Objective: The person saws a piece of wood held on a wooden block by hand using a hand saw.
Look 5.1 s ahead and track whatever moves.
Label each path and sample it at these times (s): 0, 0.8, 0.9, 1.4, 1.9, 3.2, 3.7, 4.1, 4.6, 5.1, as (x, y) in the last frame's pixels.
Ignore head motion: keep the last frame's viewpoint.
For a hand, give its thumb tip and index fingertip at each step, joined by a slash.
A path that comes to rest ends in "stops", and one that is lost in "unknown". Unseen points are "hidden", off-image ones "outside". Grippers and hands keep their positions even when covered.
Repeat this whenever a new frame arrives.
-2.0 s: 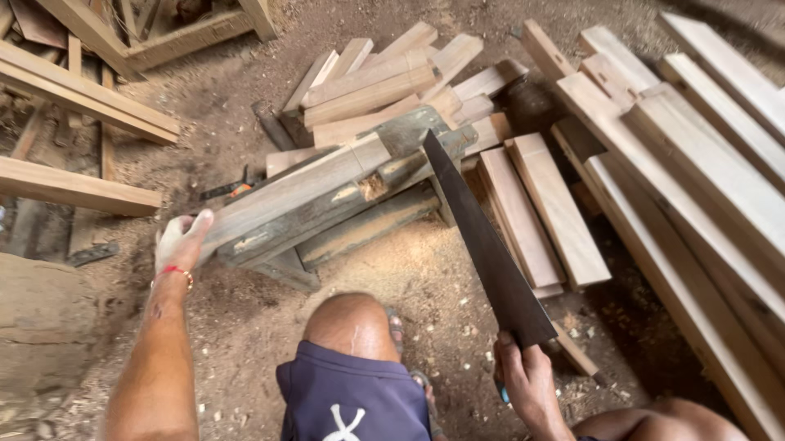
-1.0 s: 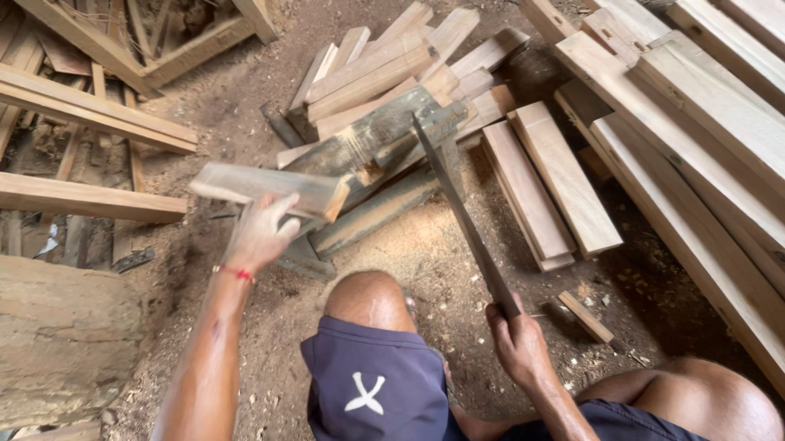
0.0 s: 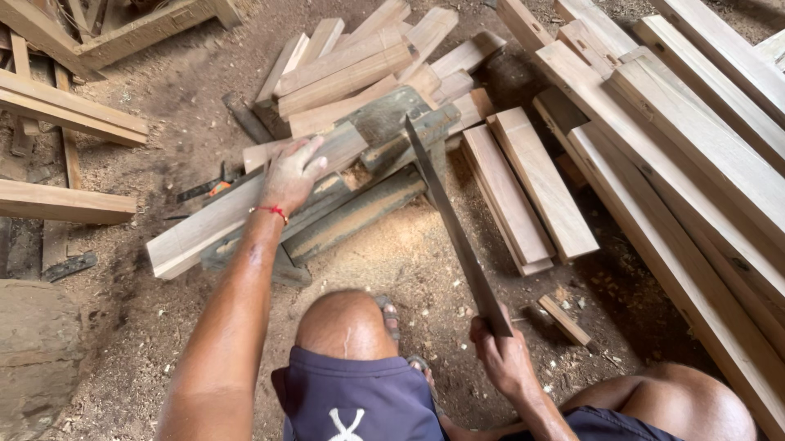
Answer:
hand saw with dark blade: (464, 251) (477, 250) (478, 249) (470, 242) (429, 201) (380, 206) (368, 192) (354, 176) (381, 214) (396, 220)
pale wooden plank with pencil marks: (260, 198) (266, 194) (272, 193) (258, 198) (269, 184) (258, 199) stops
left hand: (323, 161)/(319, 139) (337, 176)/(325, 139) (340, 174)/(330, 136) (336, 214)/(311, 140) (351, 199)/(320, 134) (342, 207)/(306, 139) stops
right hand: (485, 319)/(480, 316) (495, 328)/(489, 351) (490, 333)/(485, 352) (499, 327)/(484, 338) (454, 291)/(442, 290) (412, 277)/(403, 283) (400, 260)/(394, 274) (381, 242)/(380, 256) (418, 288)/(411, 304) (433, 300)/(425, 314)

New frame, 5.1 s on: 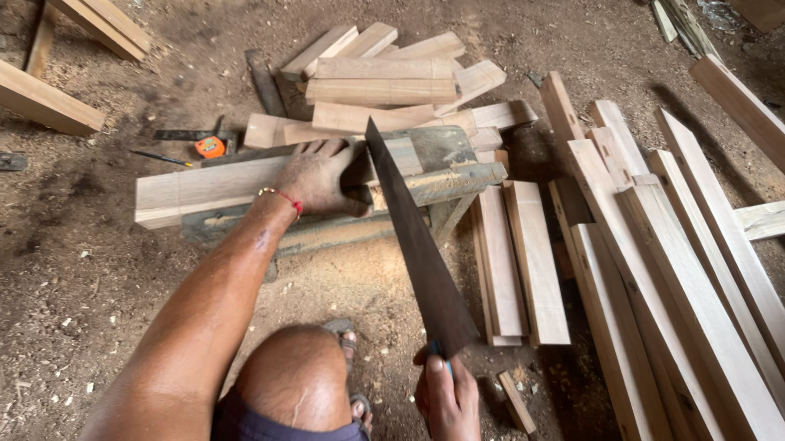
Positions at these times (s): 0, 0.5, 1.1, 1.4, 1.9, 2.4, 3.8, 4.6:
hand saw with dark blade: (422, 257) (401, 206) (401, 198) (412, 239) (385, 167) (403, 209) (426, 277) (401, 196)
left hand: (371, 221)/(354, 150) (366, 218)/(360, 141) (365, 224)/(345, 138) (363, 222)/(341, 135) (362, 220)/(340, 135) (363, 226)/(343, 140) stops
right hand: (437, 350)/(419, 359) (407, 292)/(394, 301) (411, 275)/(413, 263) (422, 329)/(416, 326) (393, 235)/(395, 227) (408, 291)/(413, 275) (437, 367)/(434, 352) (404, 271)/(409, 260)

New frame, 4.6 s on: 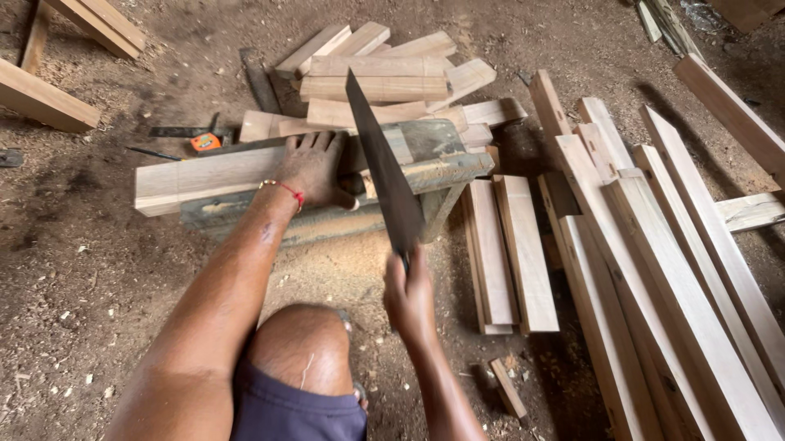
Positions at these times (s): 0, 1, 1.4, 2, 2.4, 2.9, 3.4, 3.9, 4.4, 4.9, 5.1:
hand saw with dark blade: (391, 186) (424, 285) (387, 168) (385, 173) (419, 293) (383, 169) (398, 213) (422, 294) (416, 275) (394, 199) (425, 296)
right hand: (395, 260)/(400, 250) (444, 390)/(437, 378) (388, 244)/(394, 233) (390, 244)/(392, 238) (427, 392)/(429, 368) (392, 245)/(400, 237) (406, 291)/(408, 281) (434, 390)/(433, 378) (424, 371)/(413, 378) (399, 269)/(404, 257) (431, 389)/(430, 392)

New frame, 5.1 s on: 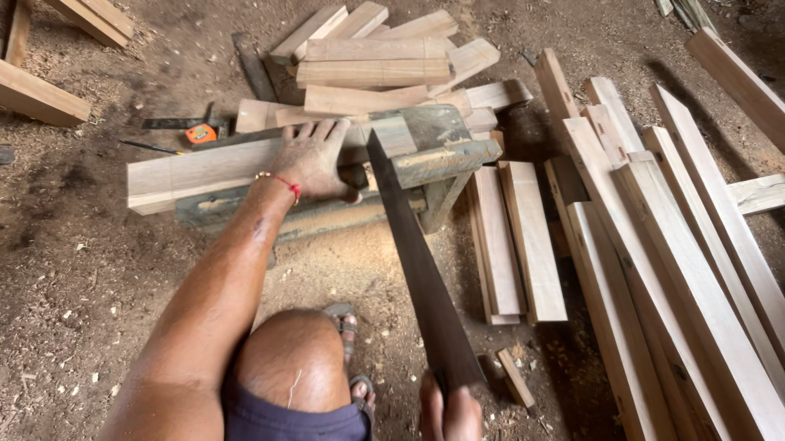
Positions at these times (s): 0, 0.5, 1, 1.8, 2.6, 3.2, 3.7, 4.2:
hand saw with dark blade: (427, 284) (407, 221) (389, 162) (412, 241) (425, 285) (397, 177) (403, 191) (428, 293)
right hand: (434, 377)/(432, 380) (416, 304)/(416, 299) (395, 235)/(409, 225) (421, 325)/(415, 331) (427, 379)/(422, 373) (408, 251)/(407, 246) (415, 266)/(411, 267) (440, 382)/(439, 371)

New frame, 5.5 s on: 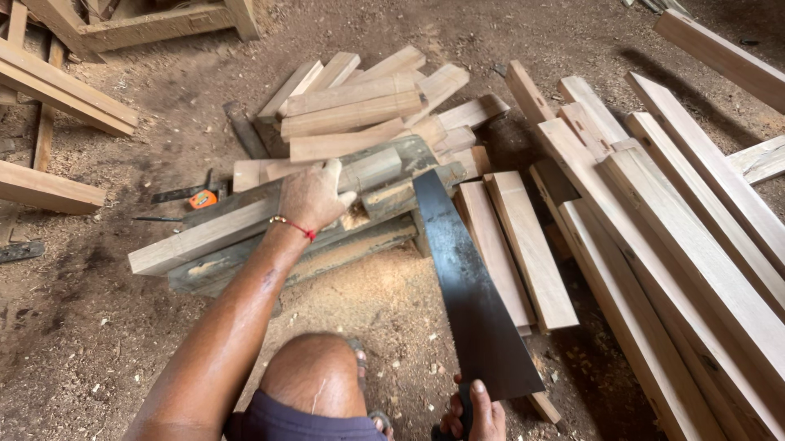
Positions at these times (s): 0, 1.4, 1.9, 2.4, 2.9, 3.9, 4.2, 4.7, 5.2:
hand saw with dark blade: (471, 298) (424, 293) (372, 200) (415, 279) (425, 304) (469, 309) (487, 318) (475, 309) (472, 307)
pale wooden plank with pencil marks: (267, 212) (266, 210) (269, 211) (267, 211) (270, 211) (271, 210) (271, 198) (261, 216) (265, 229)
left hand: (354, 195)/(331, 172) (343, 234)/(318, 153) (351, 232)/(315, 160) (347, 231)/(319, 160) (348, 230)/(326, 160) (343, 195)/(321, 157) (343, 190)/(325, 147) (339, 209)/(332, 172) (346, 226)/(346, 180)
right hand: (478, 377)/(459, 381) (445, 385)/(434, 389) (390, 262)/(398, 248) (439, 359)/(429, 371) (447, 392)/(440, 401) (492, 414)/(489, 392) (490, 402)/(481, 389) (475, 383)/(461, 375) (472, 381)/(457, 373)

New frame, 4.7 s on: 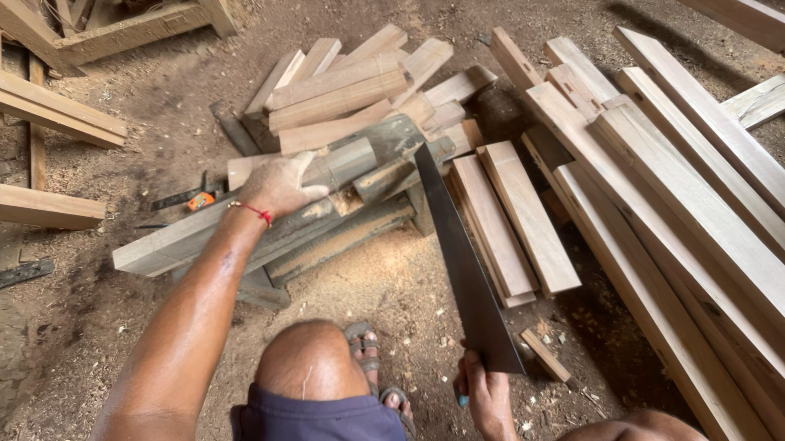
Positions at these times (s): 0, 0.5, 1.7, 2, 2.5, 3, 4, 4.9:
hand saw with dark blade: (469, 279) (465, 277) (409, 224) (385, 213) (374, 213) (351, 189) (388, 226) (379, 220)
pale wooden plank with pencil marks: (247, 208) (251, 220) (263, 198) (257, 201) (254, 202) stops
left hand: (322, 194)/(313, 159) (328, 209)/(326, 165) (338, 218)/(309, 148) (333, 219)/(310, 146) (329, 221)/(307, 146) (328, 220)/(306, 145) (334, 222)/(309, 155) (331, 222)/(292, 149)
right hand: (473, 350)/(460, 345) (470, 348)/(456, 343) (435, 317)/(429, 314) (417, 287)/(414, 280) (400, 282)/(400, 272) (378, 257)/(384, 256) (413, 304)/(415, 302) (405, 296)/(411, 286)

